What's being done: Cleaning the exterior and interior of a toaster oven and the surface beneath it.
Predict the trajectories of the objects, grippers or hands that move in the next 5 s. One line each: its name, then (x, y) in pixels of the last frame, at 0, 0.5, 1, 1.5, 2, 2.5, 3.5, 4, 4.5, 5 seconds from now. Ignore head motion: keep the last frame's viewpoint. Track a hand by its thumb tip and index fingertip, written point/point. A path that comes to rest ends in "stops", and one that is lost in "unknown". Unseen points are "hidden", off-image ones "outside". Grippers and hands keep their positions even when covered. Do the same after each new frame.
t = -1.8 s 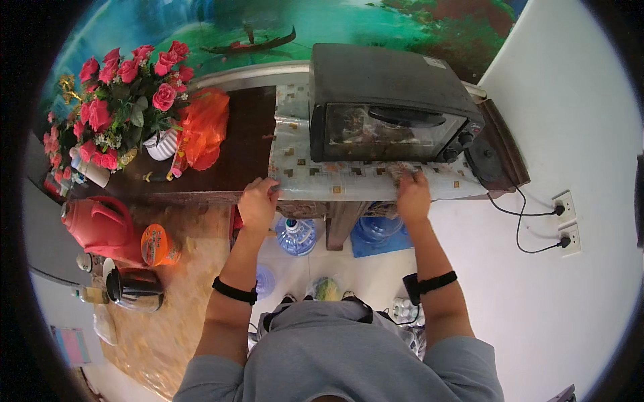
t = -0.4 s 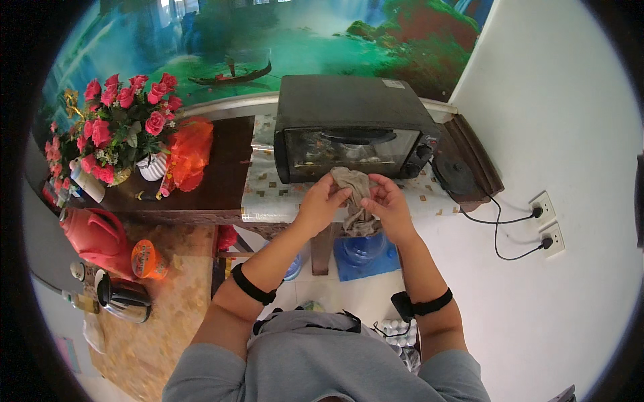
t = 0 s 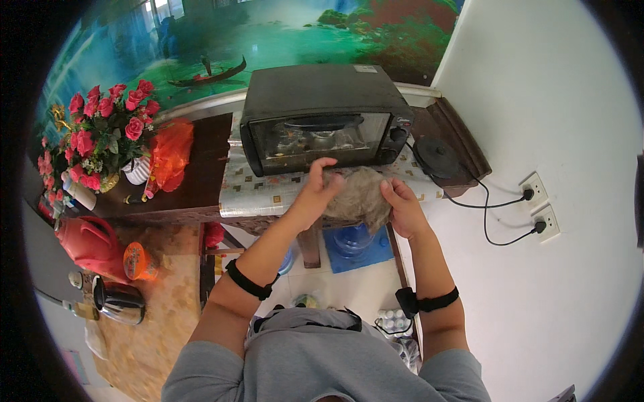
gray-beige cleaning cloth: (357, 198) (387, 155) (361, 89) (291, 92) (393, 94) (329, 91) (283, 83) (266, 81) (264, 105) (328, 108)
left hand: (343, 184)/(337, 169) (320, 151)/(319, 131) (257, 120)/(241, 105) (270, 126)/(254, 103) (264, 128)/(253, 107) (264, 123)/(258, 103) (265, 125)/(259, 107) (268, 128)/(254, 105) (268, 129)/(217, 94) (265, 135)/(235, 85)
right hand: (381, 185)/(380, 186) (415, 145)/(410, 135) (364, 81)/(374, 70) (267, 111)/(266, 94) (385, 107)/(387, 96) (317, 109)/(313, 91) unknown

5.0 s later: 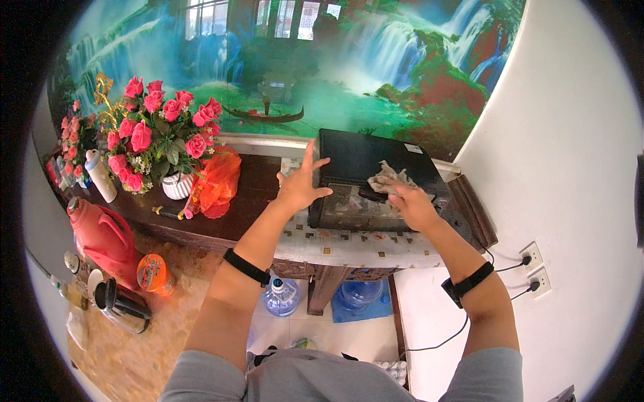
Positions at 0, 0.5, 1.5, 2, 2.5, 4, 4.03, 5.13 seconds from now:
gray-beige cleaning cloth: (390, 182) (368, 172) (467, 187) (455, 216) (451, 280) (433, 294) (432, 294) (473, 178)
left hand: (330, 193)/(312, 140) (337, 199)/(327, 149) (331, 192)/(323, 162) (432, 236)/(434, 208) (442, 289)/(446, 282) (424, 256)/(433, 275) (425, 257)/(435, 275) (393, 203)/(398, 194)
right hand: (392, 198)/(386, 186) (375, 176)/(362, 162) (476, 176)/(473, 178) (478, 209)/(464, 197) (471, 269)/(452, 267) (451, 281)/(440, 268) (449, 281)/(437, 268) (473, 182)/(466, 179)

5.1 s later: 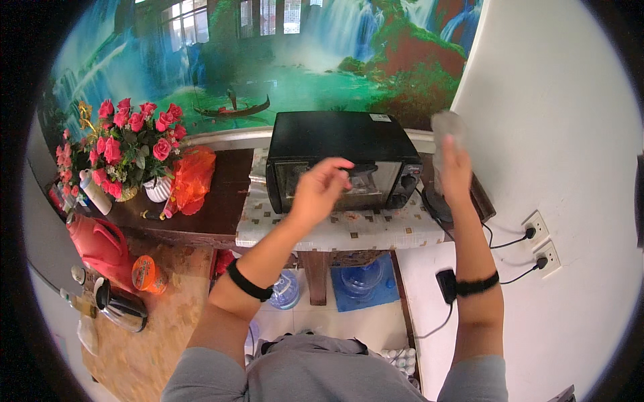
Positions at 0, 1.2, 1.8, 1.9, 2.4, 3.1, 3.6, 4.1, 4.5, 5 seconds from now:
gray-beige cleaning cloth: (446, 139) (351, 138) (394, 124) (382, 122) (297, 119) (294, 152) (415, 148) (298, 147) (401, 147) (390, 179)
left hand: (347, 177)/(354, 166) (286, 157)/(273, 136) (287, 159)/(280, 138) (287, 158)/(278, 139) (299, 158)/(280, 141) (303, 175)/(255, 130) (302, 181)/(282, 134) (298, 180)/(276, 137) (293, 178)/(286, 141) (289, 173)/(284, 142)
right hand: (444, 143)/(439, 142) (350, 146)/(354, 134) (387, 119)/(393, 117) (376, 120)/(380, 116) (295, 122)/(294, 112) (286, 165)/(278, 157) (409, 151)/(407, 137) (290, 159)/(287, 139) (402, 150)/(403, 140) (363, 189)/(377, 174)

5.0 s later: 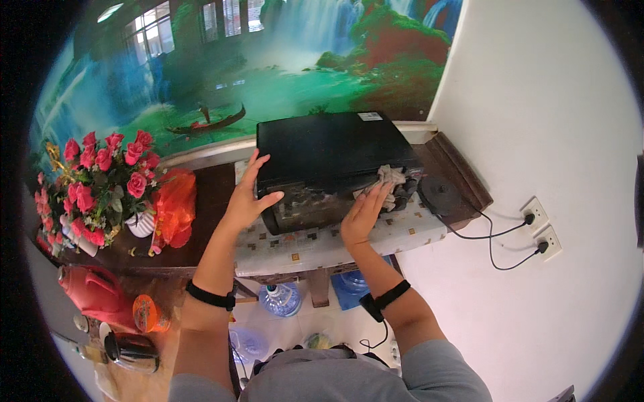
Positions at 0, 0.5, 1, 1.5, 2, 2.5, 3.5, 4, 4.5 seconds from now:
gray-beige cleaning cloth: (387, 184) (337, 202) (282, 220) (232, 199) (278, 139) (273, 179) (264, 238) (325, 171) (404, 170)
left hand: (280, 192)/(268, 158) (266, 178)/(267, 158) (247, 171)/(261, 158) (226, 204)/(241, 182) (280, 138)/(275, 129) (286, 187)/(276, 164) (249, 226)/(273, 220) (293, 212)/(291, 172) (328, 210)/(344, 177)
right hand: (360, 197)/(373, 181) (325, 219)/(317, 202) (285, 237)/(271, 225) (266, 151)/(265, 135) (286, 157)/(291, 140) (291, 154)/(295, 137) (277, 202)/(272, 189) (322, 196)/(316, 176) (399, 192)/(398, 171)

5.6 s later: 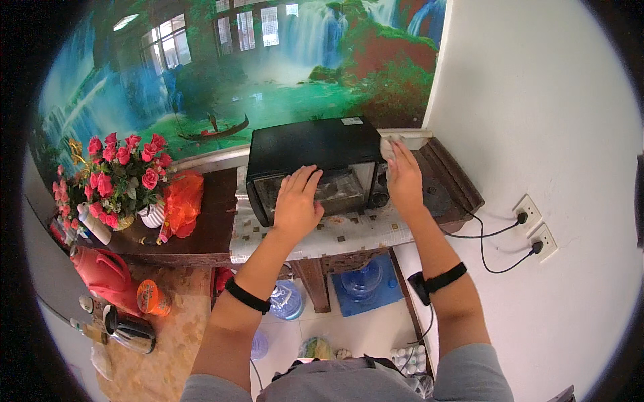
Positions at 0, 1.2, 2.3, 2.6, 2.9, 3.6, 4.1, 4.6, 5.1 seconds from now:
gray-beige cleaning cloth: (390, 149) (374, 162) (386, 174) (376, 189) (386, 188) (413, 197) (355, 241) (368, 229) (313, 222)
glass toaster oven door with black handle: (324, 192) (324, 192) (324, 192) (324, 192) (324, 192) (320, 205) (321, 243) stops
left hand: (315, 203)/(320, 173) (366, 174)/(354, 153) (346, 172)/(343, 153) (335, 181)/(333, 165) (333, 180)/(334, 163) (335, 213)/(340, 197) (326, 278)/(329, 268) (284, 264)/(294, 273) (285, 265)/(296, 278)
right hand: (395, 157)/(398, 145) (377, 155)/(369, 145) (386, 185)/(390, 169) (378, 194)/(371, 185) (382, 192)/(388, 182) (407, 199)/(415, 188) (354, 237)/(357, 228) (361, 218)/(367, 210) (317, 221)/(316, 215)

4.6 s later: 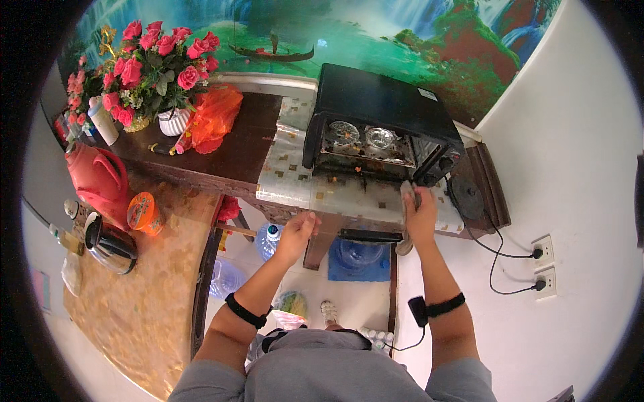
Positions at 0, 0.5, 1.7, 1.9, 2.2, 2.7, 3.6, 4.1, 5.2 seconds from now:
gray-beige cleaning cloth: (408, 206) (351, 180) (325, 184) (333, 212) (369, 191) (361, 196) (355, 217) (417, 235) (386, 214)
left hand: (311, 214)/(316, 226) (313, 216)/(318, 233) (306, 210)/(326, 218) (299, 211)/(325, 215) (301, 216)/(327, 219) (309, 218)/(327, 217) (292, 209)/(331, 216) (318, 226)/(326, 221) (308, 217)/(317, 216)
right hand: (406, 193)/(412, 187) (356, 180)/(356, 173) (323, 186)/(314, 176) (329, 201)/(320, 192) (367, 189)/(363, 176) (366, 190)/(359, 179) (352, 228)/(339, 215) (397, 235)/(387, 220) (385, 220)/(378, 212)

